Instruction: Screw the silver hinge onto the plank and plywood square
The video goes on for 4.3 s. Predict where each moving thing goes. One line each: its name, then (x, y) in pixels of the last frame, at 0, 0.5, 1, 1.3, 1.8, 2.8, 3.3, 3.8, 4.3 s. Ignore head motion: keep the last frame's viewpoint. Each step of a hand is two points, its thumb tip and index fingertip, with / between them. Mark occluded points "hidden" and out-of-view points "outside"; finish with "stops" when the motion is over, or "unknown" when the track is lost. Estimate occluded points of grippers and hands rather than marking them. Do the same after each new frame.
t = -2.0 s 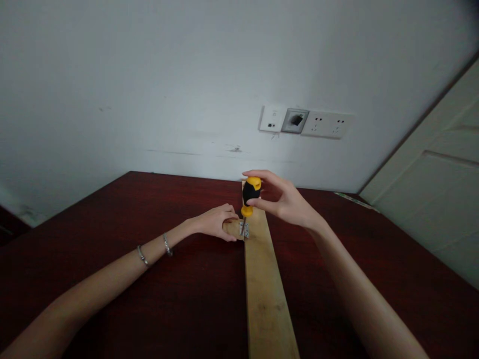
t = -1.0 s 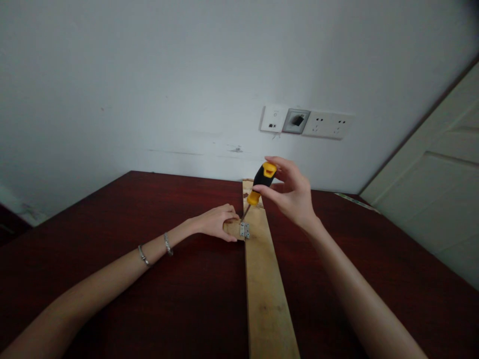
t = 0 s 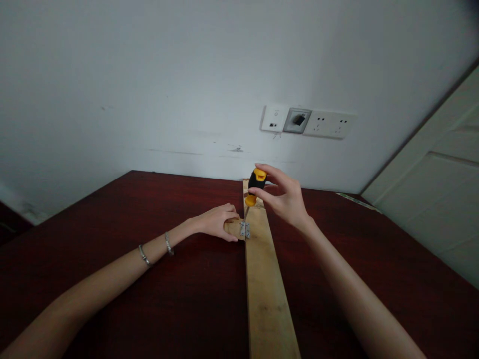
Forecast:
yellow and black screwdriver: (254, 193) (252, 194) (252, 194) (252, 195) (251, 193) (254, 197) (261, 192) (287, 205) (279, 217)
left hand: (235, 243)/(241, 224) (236, 242)/(241, 224) (236, 243)/(241, 224) (235, 242)/(241, 224) (236, 242)/(240, 224) (235, 243)/(240, 224) (235, 243)/(242, 223) (235, 240)/(243, 214) (248, 207)/(241, 212)
right hand: (252, 193)/(254, 167) (251, 194)/(252, 168) (251, 194)/(251, 170) (252, 193)/(252, 171) (253, 191)/(249, 168) (248, 193)/(250, 172) (257, 182)/(268, 159) (281, 178)/(281, 182) (268, 194)/(267, 198)

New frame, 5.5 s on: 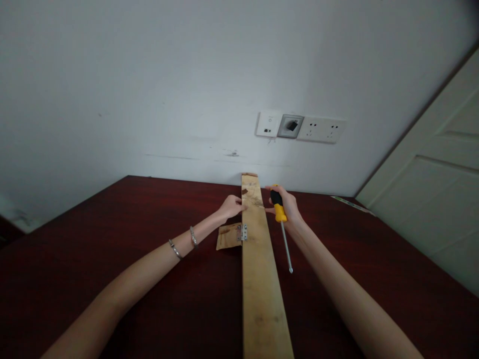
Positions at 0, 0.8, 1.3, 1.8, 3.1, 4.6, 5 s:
yellow and black screwdriver: (281, 216) (290, 192) (270, 185) (261, 186) (257, 188) (253, 191) (253, 193)
right hand: (272, 187)/(268, 188) (298, 158)/(287, 160) (264, 181)/(273, 153) (258, 185)/(273, 156) (253, 188)/(266, 159) (259, 183)/(256, 164) (261, 181)/(253, 167)

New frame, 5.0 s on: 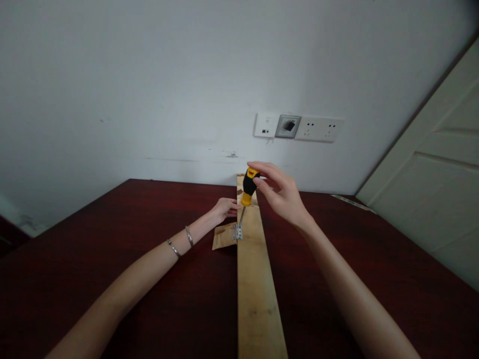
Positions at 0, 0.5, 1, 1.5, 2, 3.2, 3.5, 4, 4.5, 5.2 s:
right hand: (256, 181)/(247, 168) (254, 186)/(252, 166) (250, 188)/(249, 171) (249, 189)/(245, 171) (252, 187)/(248, 171) (251, 191)/(249, 170) (245, 193)/(249, 173) (243, 197)/(251, 163) (247, 197)/(242, 169) (241, 196)/(248, 165)

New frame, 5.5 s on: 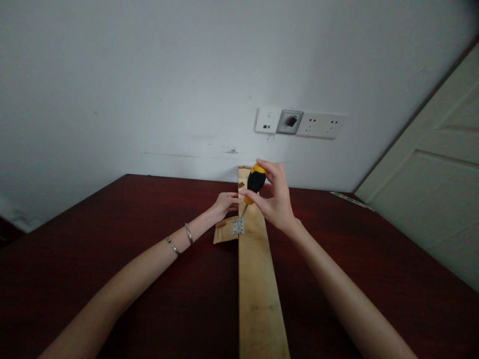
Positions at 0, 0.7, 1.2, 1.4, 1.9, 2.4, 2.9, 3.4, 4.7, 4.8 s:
yellow and black screwdriver: (252, 188) (255, 189) (282, 171) (278, 179) (259, 190) stops
right hand: (243, 192)/(254, 161) (245, 191)/(261, 160) (273, 177)/(307, 129) (275, 183)/(305, 134) (255, 196)/(268, 157) (251, 198)/(261, 161) (252, 198)/(263, 159) (260, 190)/(271, 154) stops

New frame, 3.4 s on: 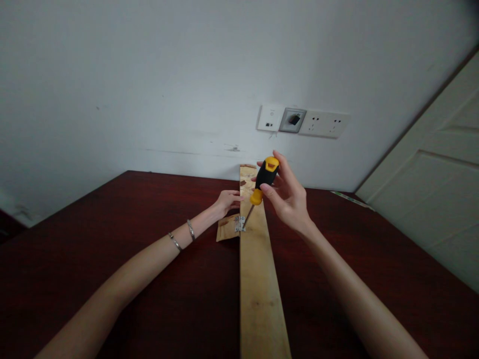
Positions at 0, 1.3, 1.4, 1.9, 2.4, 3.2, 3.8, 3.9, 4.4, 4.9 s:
yellow and black screwdriver: (262, 186) (260, 187) (260, 187) (258, 189) (256, 190) (252, 195) stops
right hand: (263, 188)/(274, 151) (263, 188)/(276, 149) (263, 188)/(275, 148) (255, 193)/(269, 154) (252, 197)/(264, 158) (257, 190)/(255, 170) (262, 184)/(253, 169) (259, 186)/(255, 172) (253, 190)/(254, 171) (255, 190)/(251, 171)

